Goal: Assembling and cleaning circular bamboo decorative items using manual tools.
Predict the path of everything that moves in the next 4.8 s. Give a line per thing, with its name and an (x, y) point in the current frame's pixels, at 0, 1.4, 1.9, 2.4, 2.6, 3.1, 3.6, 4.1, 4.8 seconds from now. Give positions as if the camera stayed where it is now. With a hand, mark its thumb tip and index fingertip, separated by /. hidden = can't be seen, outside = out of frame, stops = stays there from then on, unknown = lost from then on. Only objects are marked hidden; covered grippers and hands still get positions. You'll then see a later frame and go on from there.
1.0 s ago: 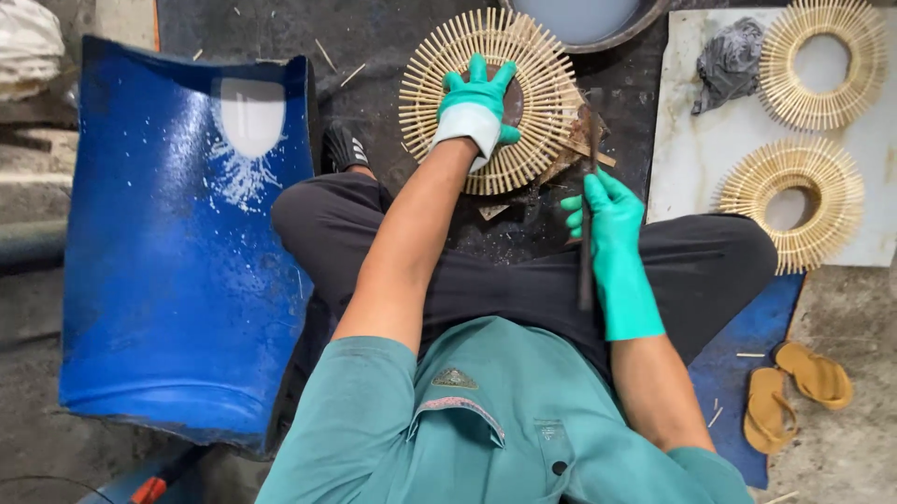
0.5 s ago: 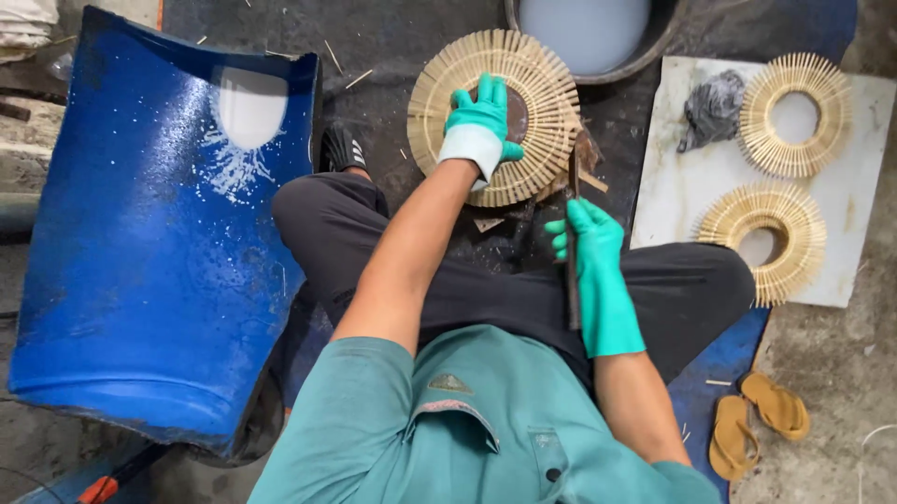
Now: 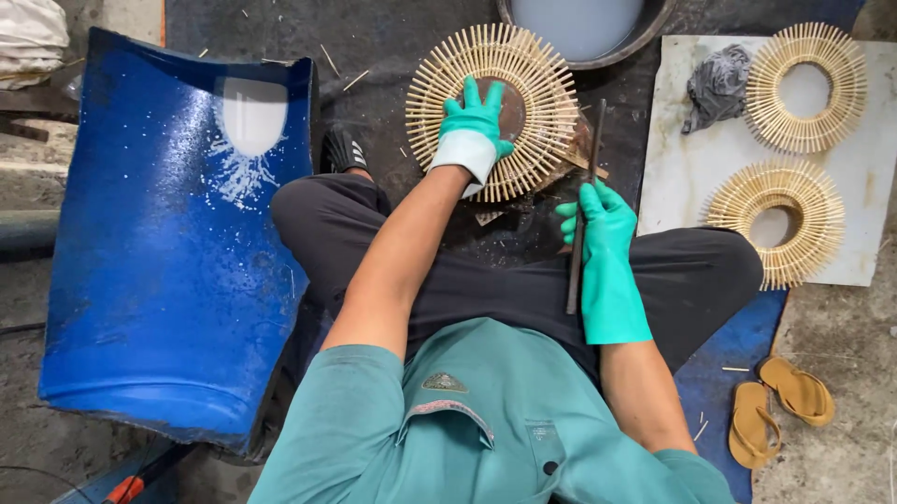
round bamboo spoke ring: (491, 112) (493, 108) (495, 113) (493, 115) (491, 114) (504, 112) (453, 68) (428, 91) (525, 8)
long dark metal tool: (586, 207) (593, 209) (596, 208) (592, 200) (589, 201) (611, 54) (739, 105) (568, 165) hidden
left hand: (507, 151)/(499, 84) (493, 161)/(505, 119) (483, 171)/(489, 131) (475, 172)/(476, 131) (469, 164)/(459, 125) (438, 141)/(436, 128) (411, 144)/(412, 129) (379, 133)/(384, 118) (411, 79)/(426, 73)
right hand: (580, 189)/(578, 181) (591, 179)/(586, 171) (595, 177)/(591, 168) (589, 176)/(583, 168) (589, 173)/(583, 165) (566, 73)/(582, 53) (790, 63)/(786, 65) (564, 165)/(572, 167) (632, 81)/(597, 70)

